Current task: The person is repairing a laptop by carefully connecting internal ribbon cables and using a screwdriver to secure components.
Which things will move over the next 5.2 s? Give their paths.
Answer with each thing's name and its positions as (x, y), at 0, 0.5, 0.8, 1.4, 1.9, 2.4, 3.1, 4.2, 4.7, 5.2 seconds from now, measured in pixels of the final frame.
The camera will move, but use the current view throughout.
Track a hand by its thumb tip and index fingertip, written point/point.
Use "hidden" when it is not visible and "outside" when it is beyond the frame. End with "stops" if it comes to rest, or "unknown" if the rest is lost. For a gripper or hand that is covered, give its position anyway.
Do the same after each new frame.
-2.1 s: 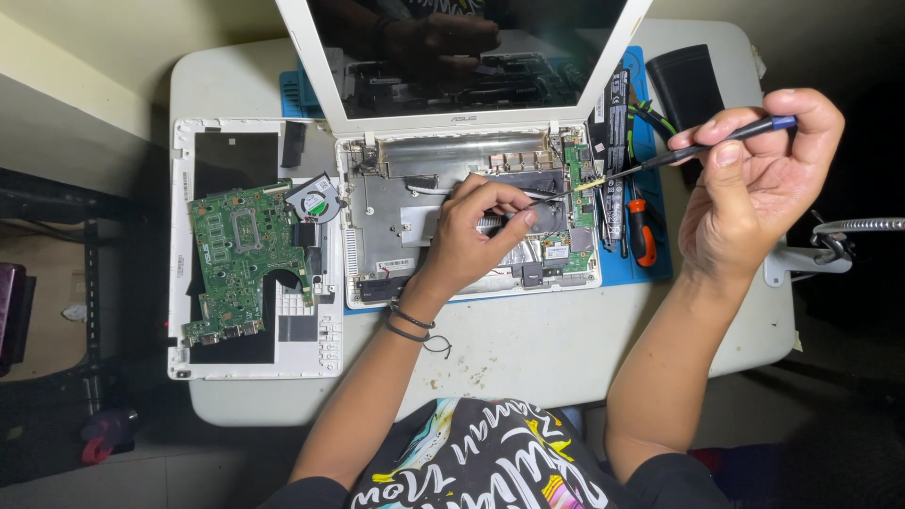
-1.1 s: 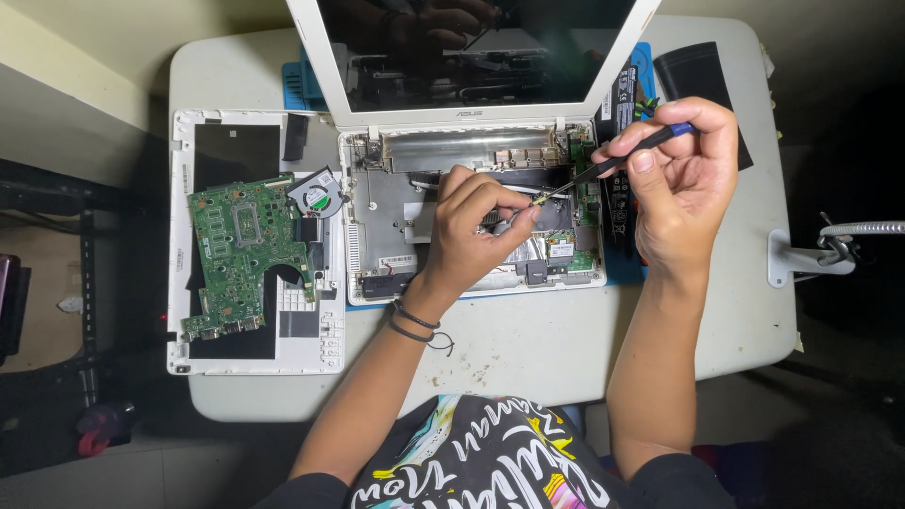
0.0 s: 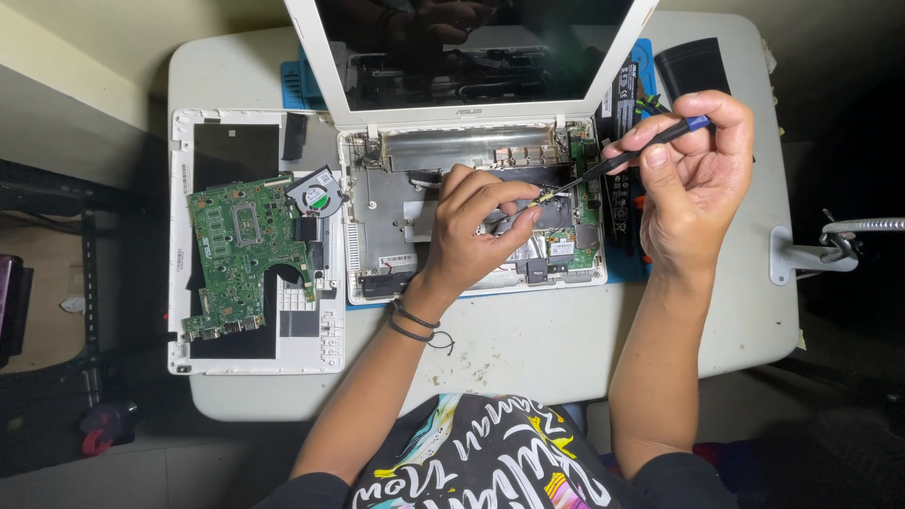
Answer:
black precision screwdriver with blue cap: (609, 165) (607, 162) (603, 164) (598, 167) (598, 168) (602, 168) (614, 162) (638, 152) (656, 156) (684, 182)
left hand: (534, 204)/(535, 196) (534, 209)/(533, 199) (534, 208)/(532, 201) (526, 210)/(531, 204) (526, 209)/(529, 210) (527, 207)/(527, 214) (503, 199)/(506, 209) (502, 193)/(485, 201) (511, 200)/(507, 201) (550, 242)/(566, 235)
right hand: (652, 145)/(685, 113) (653, 130)/(679, 101) (648, 127)/(675, 104) (647, 135)/(671, 105) (638, 140)/(663, 105) (648, 146)/(674, 110) (671, 135)/(700, 104) (706, 125)/(743, 102) (723, 124)/(758, 99) (741, 149)/(761, 125)

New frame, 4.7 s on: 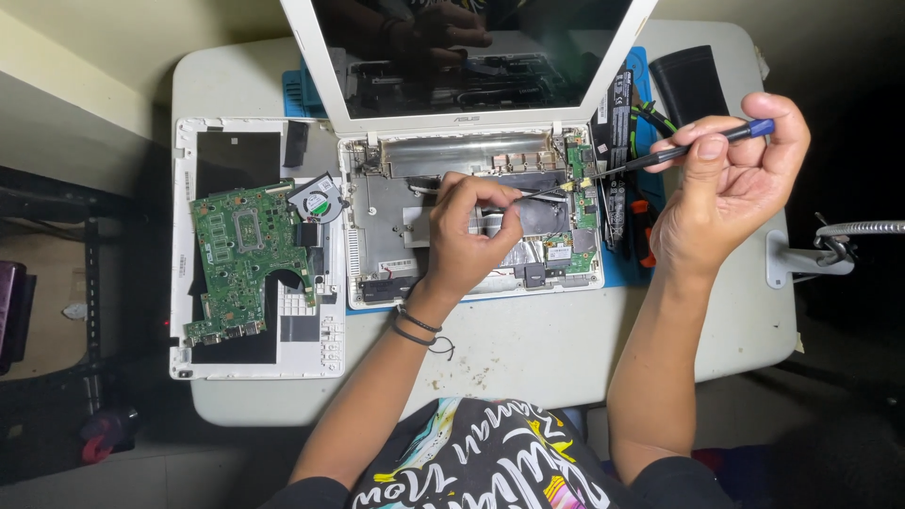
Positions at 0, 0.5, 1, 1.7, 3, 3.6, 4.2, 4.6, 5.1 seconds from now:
black precision screwdriver with blue cap: (649, 161) (676, 187) (652, 195) (645, 198) (640, 208) stops
left hand: (508, 205)/(504, 206) (547, 246)/(563, 240) (546, 246)/(555, 246) (547, 248)/(554, 246) (554, 266)/(560, 243) stops
right hand: (713, 130)/(748, 106) (731, 154)/(750, 130) (690, 164)/(702, 143) (681, 169)/(687, 150) (672, 193)/(676, 179) (675, 193)/(677, 177) (679, 190)/(683, 175) (672, 194)/(676, 178) (666, 206)/(641, 180)

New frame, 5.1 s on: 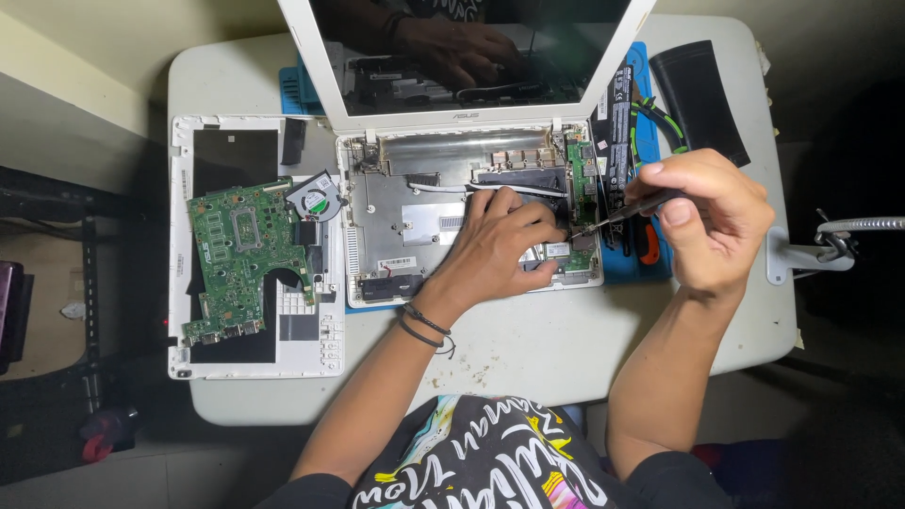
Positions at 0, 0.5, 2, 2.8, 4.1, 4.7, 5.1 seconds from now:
black precision screwdriver with blue cap: (643, 204) (639, 198) (635, 192) (635, 187) (635, 166) (579, 180) (576, 148)
left hand: (556, 262)/(559, 243) (556, 263)/(560, 242) (556, 262)/(562, 239) (557, 263)/(563, 240) (540, 236)/(556, 211) (540, 210)/(548, 200) (545, 187)/(551, 179)
right hand: (672, 202)/(646, 176) (653, 182)/(655, 161) (652, 178)/(651, 156) (659, 166)/(655, 138) (703, 111)/(716, 91) (625, 144)/(637, 131) (643, 152)/(646, 138)

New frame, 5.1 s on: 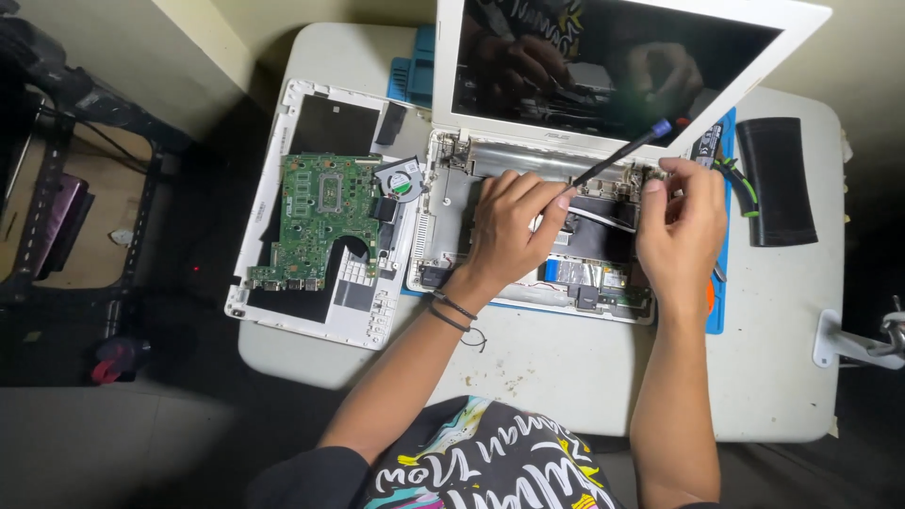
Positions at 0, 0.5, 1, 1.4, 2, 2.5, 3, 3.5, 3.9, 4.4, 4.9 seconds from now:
black precision screwdriver with blue cap: (601, 167) (558, 176) (539, 175) (540, 166) (542, 166) (551, 168) stops
left hand: (567, 201)/(572, 194) (526, 200)/(538, 183) (522, 208)/(523, 187) (543, 222)/(565, 198) (563, 219)/(588, 184) (566, 213)/(588, 174) (553, 220)/(584, 176) (553, 218)/(589, 175) (553, 220)/(591, 186) stops
right hand: (664, 177)/(668, 165) (618, 188)/(621, 178) (607, 200)/(601, 197) (607, 204)/(603, 201) (599, 206)/(600, 207) (603, 201)/(598, 193) (601, 203)/(599, 203) (604, 212)/(596, 204) (607, 205)/(602, 204) (607, 195)/(598, 197) (607, 191)/(610, 188)

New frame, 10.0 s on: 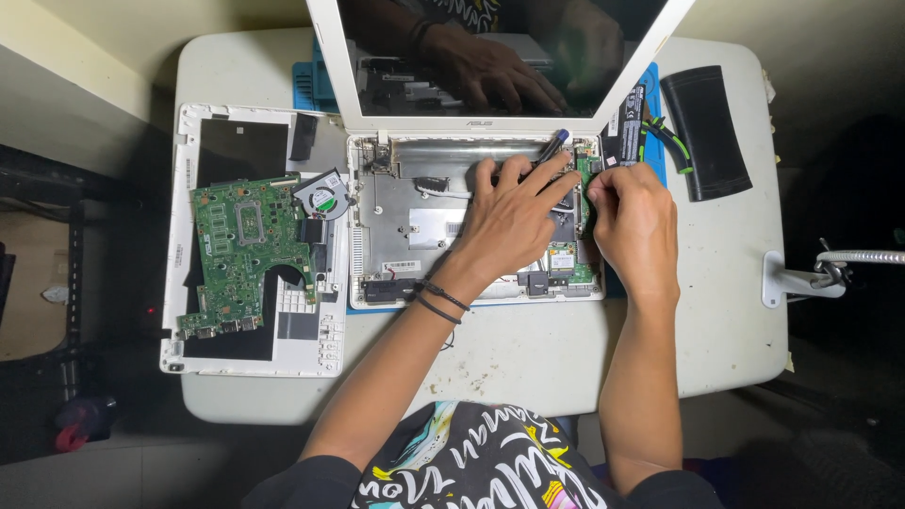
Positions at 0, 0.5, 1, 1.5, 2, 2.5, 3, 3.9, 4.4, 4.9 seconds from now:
thin black and white antenna cable: (564, 209) (565, 209) (565, 210) (564, 210) (563, 210) (563, 209) (564, 208) (563, 210) (565, 211) (579, 225)
left hand: (535, 217)/(575, 177) (535, 217)/(574, 179) (535, 219)/(579, 174) (536, 218)/(575, 175) (536, 219)/(577, 178) (536, 219)/(575, 183) (536, 221)/(575, 184) (535, 221)/(571, 185) (536, 220)/(574, 189) (530, 220)/(572, 215)
right hand: (594, 190)/(598, 196) (587, 187)/(587, 193) (588, 188)/(591, 196) (592, 190)/(590, 197) (593, 184)/(593, 195) (593, 185)/(595, 195) (590, 184)/(592, 196) (593, 192)/(595, 203) (594, 206)/(595, 215) (602, 232)/(595, 231)

